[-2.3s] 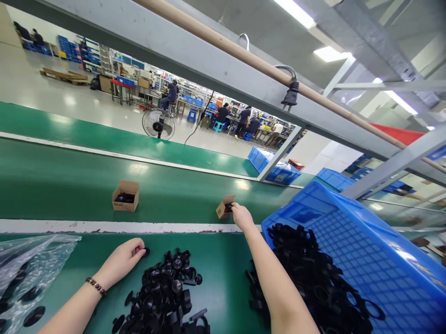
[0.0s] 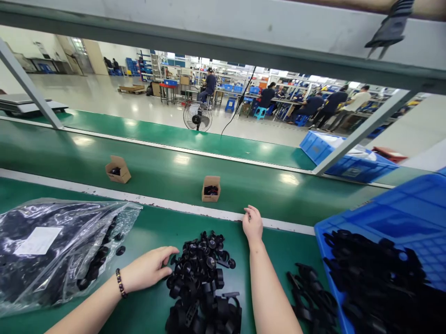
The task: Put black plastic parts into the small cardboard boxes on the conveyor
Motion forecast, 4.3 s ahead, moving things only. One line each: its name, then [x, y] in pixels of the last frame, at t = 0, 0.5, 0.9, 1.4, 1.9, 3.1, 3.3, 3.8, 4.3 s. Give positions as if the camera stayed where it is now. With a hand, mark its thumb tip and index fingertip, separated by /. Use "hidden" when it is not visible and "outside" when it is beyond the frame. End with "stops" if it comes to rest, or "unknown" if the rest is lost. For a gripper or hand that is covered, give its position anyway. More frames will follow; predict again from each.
black plastic knob: hidden [169, 269] [171, 224] [189, 222] [200, 222] stops
black plastic ring clamp: hidden hidden hidden [306, 275] [239, 223] [249, 214] [288, 202] [275, 204] [260, 200]
left hand: [169, 268]/[179, 255] [166, 271]/[167, 276] [171, 225]/[170, 225] [190, 222]/[189, 222] [201, 222]/[199, 224] [198, 223]/[195, 227] stops
right hand: [248, 214]/[243, 209] [248, 215]/[242, 210] [247, 217]/[243, 213] [311, 269]/[317, 278] [242, 229]/[239, 224] [253, 221]/[247, 219] [292, 209]/[287, 207] [281, 207]/[278, 206] [261, 204]/[259, 199]

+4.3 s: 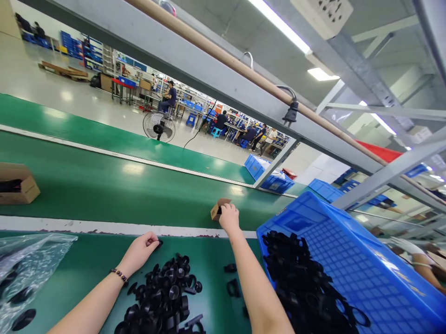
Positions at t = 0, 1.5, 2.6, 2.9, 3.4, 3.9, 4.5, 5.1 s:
black plastic knob: hidden hidden [151, 267] [151, 255] [154, 245] [156, 244] stops
black plastic ring clamp: [231, 268] [231, 268] [218, 238] [199, 234] [198, 234] [197, 233] [243, 212] [226, 212]
left hand: [160, 240]/[157, 245] [160, 252]/[168, 254] [151, 278]/[156, 273] [156, 260]/[152, 262] [156, 246]/[156, 250] [156, 239]/[156, 245] stops
right hand: [220, 215]/[218, 211] [187, 246]/[183, 249] [218, 242]/[217, 243] [199, 238]/[198, 238] [199, 239]/[196, 238] [200, 239]/[195, 238] [244, 217]/[241, 216] [230, 213]/[226, 213]

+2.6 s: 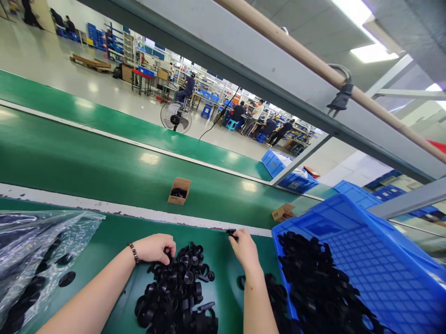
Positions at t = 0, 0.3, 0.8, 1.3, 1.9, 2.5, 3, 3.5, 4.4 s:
black plastic knob: [168, 252] [168, 241] [171, 233] [173, 232] [174, 233] [174, 232] [181, 228] [221, 202] hidden
black plastic ring clamp: [232, 233] [214, 227] [212, 227] [211, 226] [260, 210] [242, 208] hidden hidden hidden
left hand: [168, 263]/[172, 259] [173, 247]/[169, 248] [173, 234]/[173, 237] [173, 227]/[173, 233] [173, 229]/[171, 235] [174, 228]/[172, 234] [180, 228]/[178, 232] [179, 228]/[181, 227] [179, 248]/[190, 245]
right hand: [232, 238]/[232, 239] [214, 231]/[212, 231] [214, 232]/[211, 230] [214, 232]/[209, 230] [262, 215]/[258, 213] [246, 209]/[241, 209] [182, 233]/[182, 224] [218, 204]/[217, 202] [199, 244]/[194, 242]

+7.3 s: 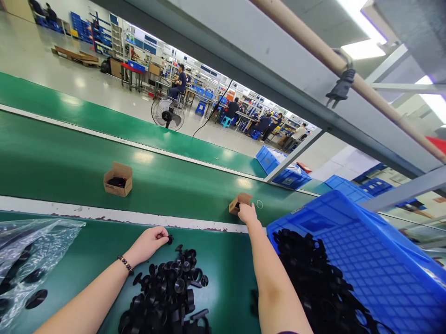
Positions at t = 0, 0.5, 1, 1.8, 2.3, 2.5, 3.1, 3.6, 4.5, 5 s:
black plastic knob: [169, 238] [171, 237] [221, 200] hidden hidden hidden hidden hidden hidden hidden
black plastic knob: hidden hidden hidden [180, 249] [177, 243] [178, 244] [173, 238] [172, 238] [169, 245] [170, 244]
black plastic ring clamp: hidden hidden hidden hidden hidden hidden hidden hidden [260, 278] [218, 234]
left hand: [169, 237]/[166, 241] [170, 237]/[169, 241] [171, 236]/[173, 236] [169, 238]/[173, 238] [174, 245]/[175, 245] [173, 245]/[175, 246] [174, 239]/[173, 239] [171, 236]/[174, 240] [170, 242]/[168, 245] [170, 241]/[169, 245]
right hand: [242, 212]/[238, 208] [178, 238]/[177, 226] [224, 198]/[220, 195] [186, 250]/[178, 248] [181, 240]/[179, 242] [180, 249]/[176, 243] [175, 241]/[172, 236] [175, 241]/[175, 235] [260, 279]/[262, 280] [217, 244]/[216, 241]

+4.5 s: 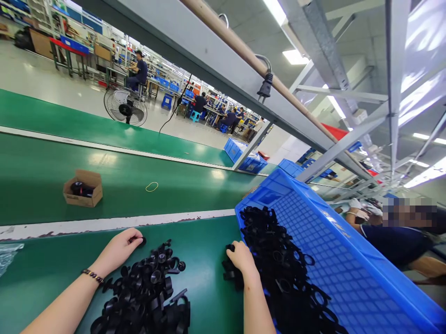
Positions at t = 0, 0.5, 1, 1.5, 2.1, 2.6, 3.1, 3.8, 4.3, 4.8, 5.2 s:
black plastic knob: [142, 241] [143, 240] [142, 234] [143, 235] [144, 236] [144, 235] [144, 235] [144, 236] [144, 236] [147, 228] [165, 187]
black plastic ring clamp: [230, 249] [192, 221] [180, 224] [174, 226] [173, 227] [232, 187] [214, 191] [198, 196] hidden hidden hidden
left hand: [143, 238]/[142, 242] [143, 237]/[142, 241] [141, 233]/[140, 236] [142, 234]/[140, 238] [143, 235]/[141, 239] [143, 235]/[140, 239] [143, 235]/[141, 239] [143, 236]/[141, 239] [143, 235]/[141, 239] [144, 228]/[145, 230] [164, 191]/[166, 192]
right hand: [230, 249]/[232, 250] [191, 230]/[190, 228] [183, 229]/[179, 230] [179, 232]/[175, 230] [177, 233]/[173, 231] [233, 193]/[231, 191] [217, 194]/[213, 194] [203, 201]/[198, 200] [196, 203]/[190, 194] [187, 215]/[185, 208] [188, 213]/[183, 208]

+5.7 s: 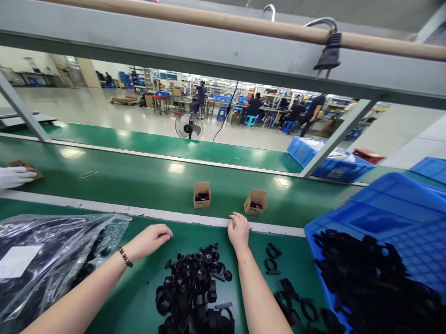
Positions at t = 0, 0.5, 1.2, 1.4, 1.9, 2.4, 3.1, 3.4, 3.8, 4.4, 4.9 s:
black plastic knob: hidden [176, 260] [169, 263] [170, 258] [167, 253] [199, 191] hidden hidden hidden hidden hidden
black plastic ring clamp: [273, 250] [273, 250] [226, 200] [217, 198] hidden hidden hidden hidden hidden hidden hidden
black plastic knob: hidden hidden hidden hidden hidden hidden hidden hidden [154, 289] [157, 254] [179, 238]
black plastic ring clamp: [272, 266] [272, 266] [272, 266] [272, 266] [272, 266] [272, 266] [272, 266] [272, 266] [272, 266] [243, 247] [220, 232]
left hand: [170, 235]/[174, 237] [175, 261]/[179, 264] [167, 262]/[168, 267] [166, 258]/[168, 262] [164, 252]/[165, 256] [198, 187]/[199, 187] [145, 285]/[152, 284] [159, 285]/[161, 288] [153, 289]/[154, 294] [158, 254]/[153, 255] [181, 233]/[178, 239]
right hand: [232, 221]/[229, 217] [240, 226]/[237, 225] [229, 205]/[229, 206] [221, 202]/[219, 203] [207, 207]/[204, 199] [226, 217]/[222, 213] [228, 221]/[224, 217] [230, 234]/[226, 231] [235, 261]/[229, 256] [266, 261]/[274, 262] [225, 237]/[221, 236]

